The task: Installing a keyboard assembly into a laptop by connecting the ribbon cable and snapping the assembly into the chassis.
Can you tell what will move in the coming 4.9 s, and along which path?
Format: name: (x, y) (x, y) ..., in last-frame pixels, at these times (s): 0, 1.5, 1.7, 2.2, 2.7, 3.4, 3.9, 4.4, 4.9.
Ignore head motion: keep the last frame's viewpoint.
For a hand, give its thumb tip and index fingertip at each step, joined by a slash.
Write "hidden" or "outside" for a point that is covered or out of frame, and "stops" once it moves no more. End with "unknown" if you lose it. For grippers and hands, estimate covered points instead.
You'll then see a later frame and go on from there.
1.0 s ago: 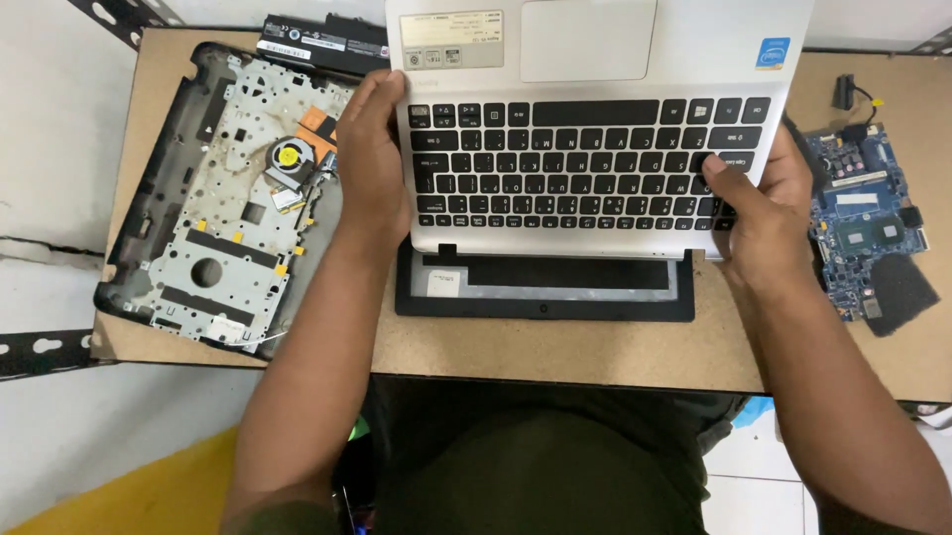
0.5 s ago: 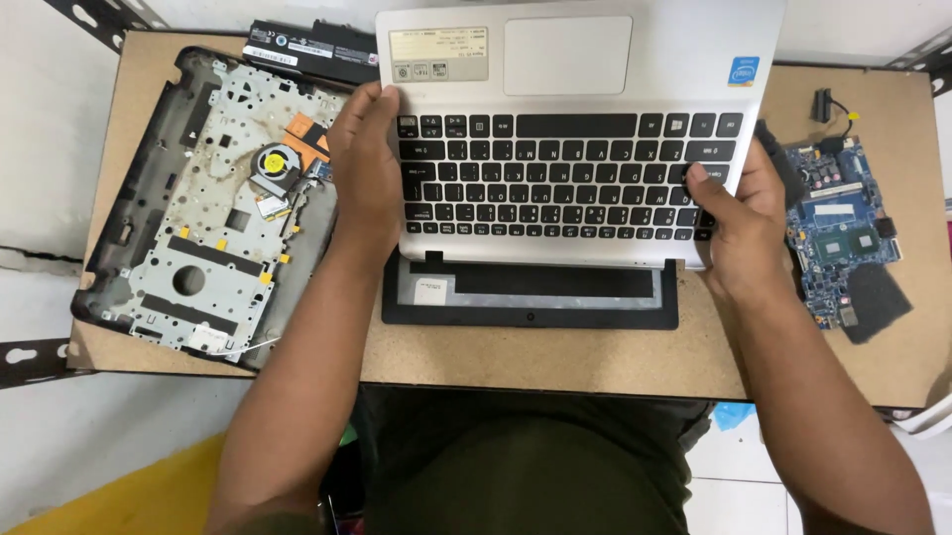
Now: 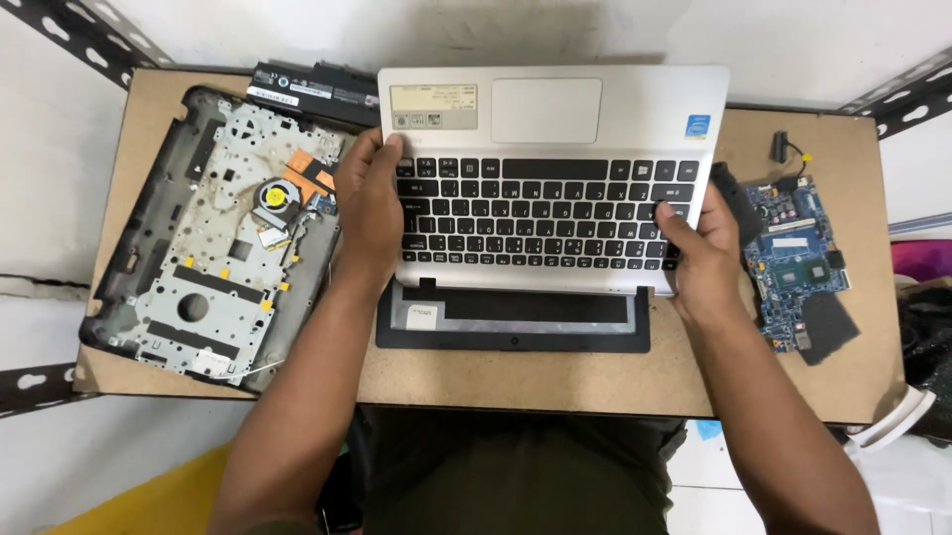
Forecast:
left hand: (393, 137)/(409, 146) (415, 137)/(413, 131) (415, 135)/(414, 128) (418, 146)/(417, 132) (420, 150)/(414, 139) (422, 155)/(423, 124) (424, 154)/(421, 120) (417, 164)/(412, 107) (419, 162)/(413, 105)
right hand: (662, 204)/(666, 179) (665, 208)/(675, 169) (669, 203)/(677, 166) (673, 201)/(674, 170) (671, 202)/(675, 170) (684, 192)/(675, 171) stops

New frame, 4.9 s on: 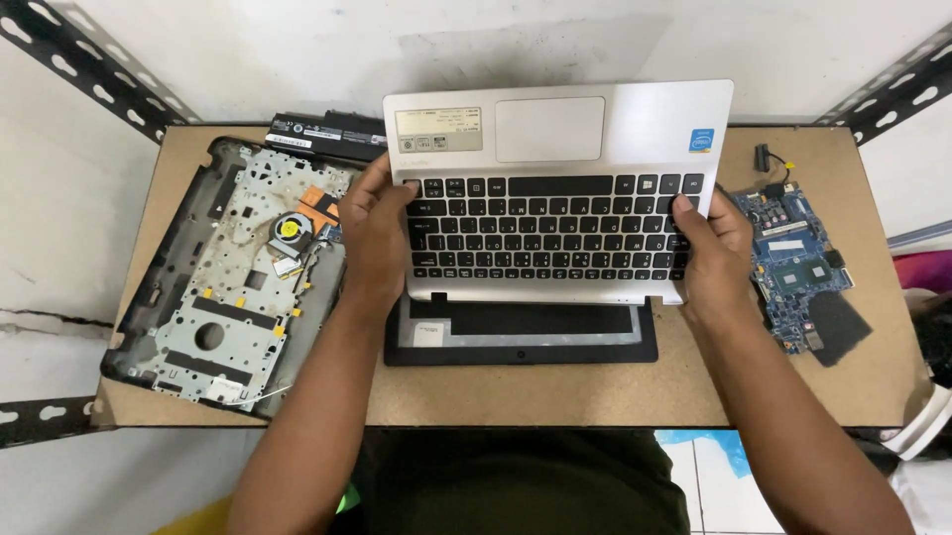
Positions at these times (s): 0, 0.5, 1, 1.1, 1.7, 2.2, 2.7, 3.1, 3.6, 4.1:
silver laptop keyboard assembly: (552, 195) (549, 194) (548, 198) (547, 196) (546, 203) (551, 214) (556, 227) (555, 229) (544, 230) (547, 236)
left hand: (418, 185)/(412, 135) (421, 188)/(417, 145) (419, 190)/(417, 151) (420, 190)/(418, 153) (414, 185)/(418, 155) (408, 176)/(416, 159) (374, 156)/(410, 149) (373, 160)/(410, 151) (407, 170)/(414, 159) (418, 180)/(417, 161)
right hand: (677, 196)/(668, 186) (673, 192)/(665, 187) (675, 189)/(665, 187) (678, 191)/(665, 188) (689, 193)/(669, 196) (694, 182)/(671, 196) (732, 195)/(688, 213) (733, 204)/(697, 214) (658, 208)/(659, 185) (650, 217)/(658, 190)

